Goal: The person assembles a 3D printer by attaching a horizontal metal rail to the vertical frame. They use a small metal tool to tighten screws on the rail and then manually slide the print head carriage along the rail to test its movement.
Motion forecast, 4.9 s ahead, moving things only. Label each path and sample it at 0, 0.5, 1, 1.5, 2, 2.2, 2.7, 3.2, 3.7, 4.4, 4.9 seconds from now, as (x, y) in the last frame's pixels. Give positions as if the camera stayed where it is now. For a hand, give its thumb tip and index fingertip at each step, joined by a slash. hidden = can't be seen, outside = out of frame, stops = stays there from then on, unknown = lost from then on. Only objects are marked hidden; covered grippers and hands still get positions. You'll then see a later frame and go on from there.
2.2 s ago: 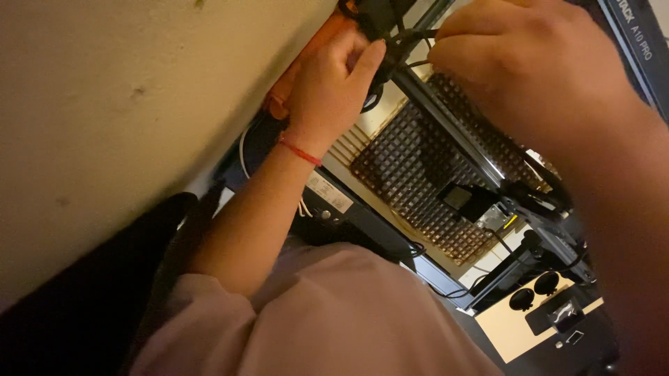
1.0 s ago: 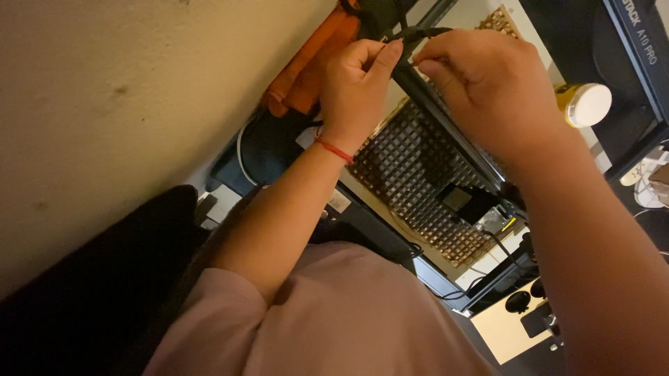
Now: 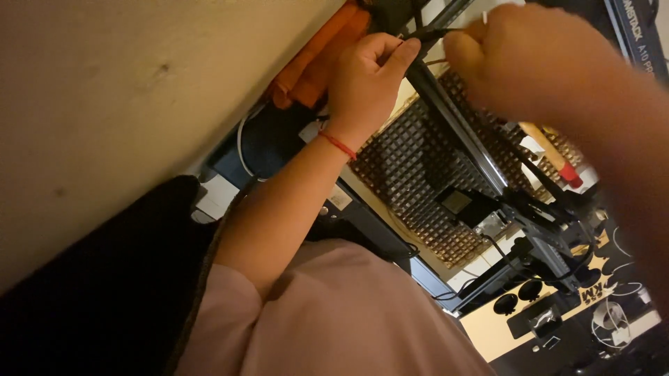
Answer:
metal hex key: (437, 62) (437, 61) (437, 60) (434, 59) (476, 74) (473, 71) (444, 68) (457, 66) (447, 58) stops
right hand: (452, 40)/(474, 84) (443, 50)/(421, 32) (455, 76)/(460, 128) (451, 37)/(460, 34) (493, 66)/(456, 65) (474, 85)/(455, 58) (475, 42)/(480, 105) (473, 76)/(472, 42) (482, 49)/(441, 49) (452, 87)/(469, 48) (455, 61)/(495, 67)

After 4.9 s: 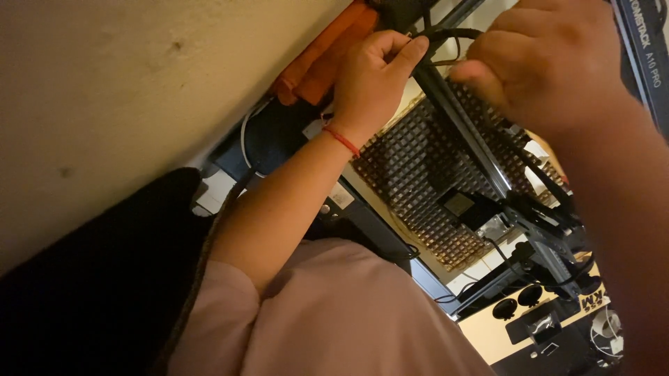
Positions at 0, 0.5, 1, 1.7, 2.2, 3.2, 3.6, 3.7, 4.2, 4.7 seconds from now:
metal hex key: (450, 63) (453, 65) (455, 65) (466, 58) (463, 58) hidden hidden hidden hidden hidden
black metal gantry rail: (493, 170) (492, 172) (492, 172) (491, 172) (501, 173) (514, 179) (511, 182) (509, 180) (498, 187) (524, 219)
left hand: (422, 41)/(408, 73) (423, 43)/(407, 74) (425, 42)/(410, 73) (426, 39)/(406, 72) (432, 37)/(405, 72) (427, 42)/(413, 62) (423, 42)/(411, 62) (423, 42)/(413, 60) (402, 42)/(396, 37) (496, 180)/(508, 171)
right hand: (459, 65)/(499, 72) (482, 16)/(502, 93) (486, 25)/(519, 92) (499, 13)/(501, 29) (478, 69)/(497, 28) (450, 62)/(508, 62) (444, 65)/(496, 63) (449, 71)/(496, 67) outside (560, 312)/(539, 300)

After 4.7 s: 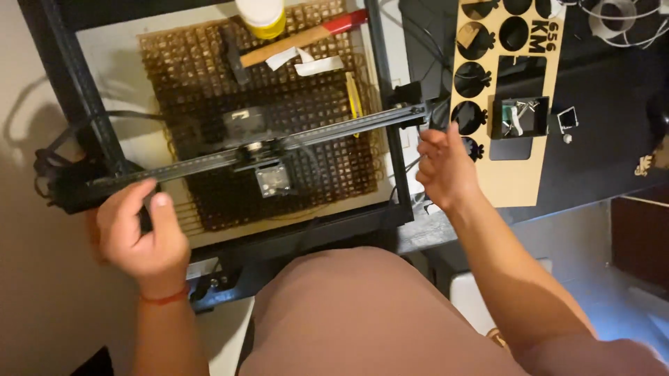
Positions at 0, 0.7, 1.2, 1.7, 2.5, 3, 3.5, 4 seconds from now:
black metal gantry rail: (256, 155) (271, 145) (274, 145) (275, 146) (272, 149) (288, 162) (281, 158) (268, 148)
print head carriage: (259, 155) (259, 155) (259, 155) (259, 155) (258, 147) (265, 145) (282, 141) (383, 115)
left hand: (162, 191)/(150, 182) (198, 122)/(207, 120) (196, 127)/(203, 124) (212, 158)/(206, 159) (248, 168)/(241, 162) (246, 167)/(240, 159) (260, 168)/(258, 164) (358, 133)/(353, 144)
right hand: (453, 123)/(428, 137) (431, 99)/(424, 116) (432, 102)/(429, 119) (427, 104)/(433, 127) (432, 98)/(421, 110) (433, 100)/(428, 113) (432, 100)/(425, 117) (429, 92)/(434, 123)

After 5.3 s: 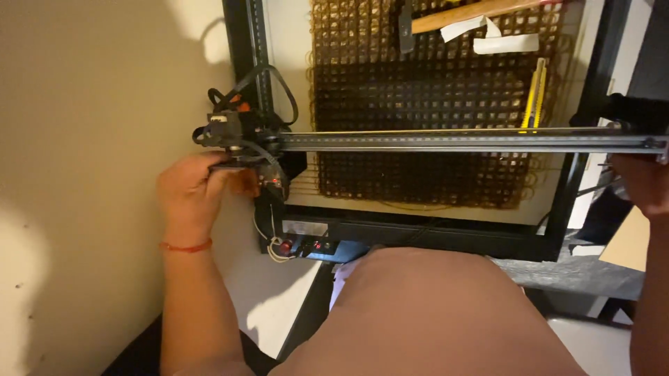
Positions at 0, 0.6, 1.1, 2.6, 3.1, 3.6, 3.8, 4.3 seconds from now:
black metal gantry rail: (439, 141) (444, 140) (443, 140) hidden hidden (439, 144) (439, 145) (412, 141)
print head carriage: (238, 144) (476, 145) (641, 144) (303, 147) (335, 146) (334, 150) (334, 151) (338, 141)
left hand: (234, 167)/(233, 160) (465, 172)/(430, 180) (603, 181)/(592, 178) (317, 172)/(296, 152) (332, 169)/(321, 152) (322, 175)/(320, 160) (318, 174)/(322, 162) (392, 236)/(371, 251)
right hand: (612, 149)/(609, 144) (627, 132)/(636, 144) (623, 133)/(627, 143) unknown

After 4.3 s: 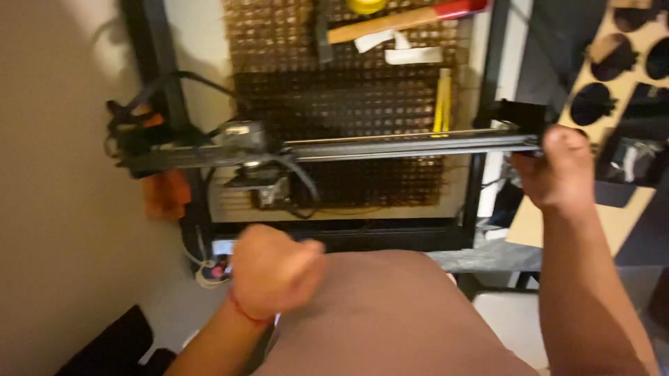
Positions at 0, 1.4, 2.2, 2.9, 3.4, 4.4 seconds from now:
black metal gantry rail: (334, 150) (458, 159) (471, 156) (464, 150) (478, 150) (514, 148)
left hand: (320, 250)/(299, 269) (588, 127)/(595, 112) (563, 145)/(543, 150) (564, 149)/(543, 149) (565, 153)/(542, 147) (553, 134)/(560, 114)
right hand: (515, 155)/(543, 158) (613, 139)/(557, 151) (511, 158)/(512, 173) (514, 162)/(512, 146) (664, 229)/(661, 212) (628, 161)/(613, 154)

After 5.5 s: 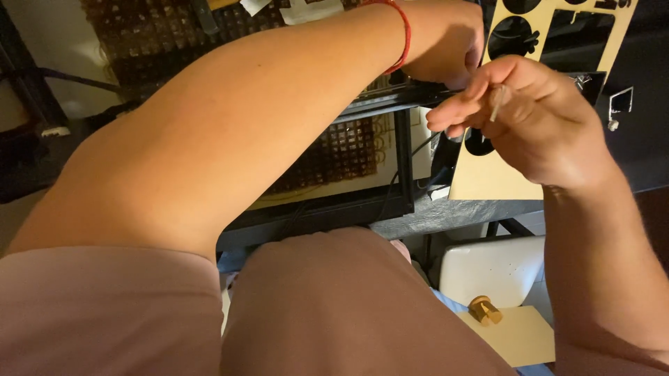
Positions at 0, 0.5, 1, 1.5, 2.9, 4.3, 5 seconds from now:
metal hex key: (498, 102) (488, 82) (456, 102) (488, 94) (457, 73) (460, 95) (457, 98)
black metal gantry rail: (361, 107) (364, 104) (366, 105) (362, 105) (369, 99) (365, 105) (382, 93)
left hand: (457, 65)/(456, 65) (449, 72)/(440, 74) (446, 65)/(436, 75) (447, 65)/(447, 66) (455, 56)/(442, 69) (457, 95)/(435, 84) (470, 88)/(450, 87)
right hand: (503, 97)/(470, 98) (459, 90)/(455, 109) (437, 98)/(451, 98) (440, 89)/(452, 86) (516, 75)/(456, 76) (462, 119)/(516, 85) (487, 88)/(482, 59)

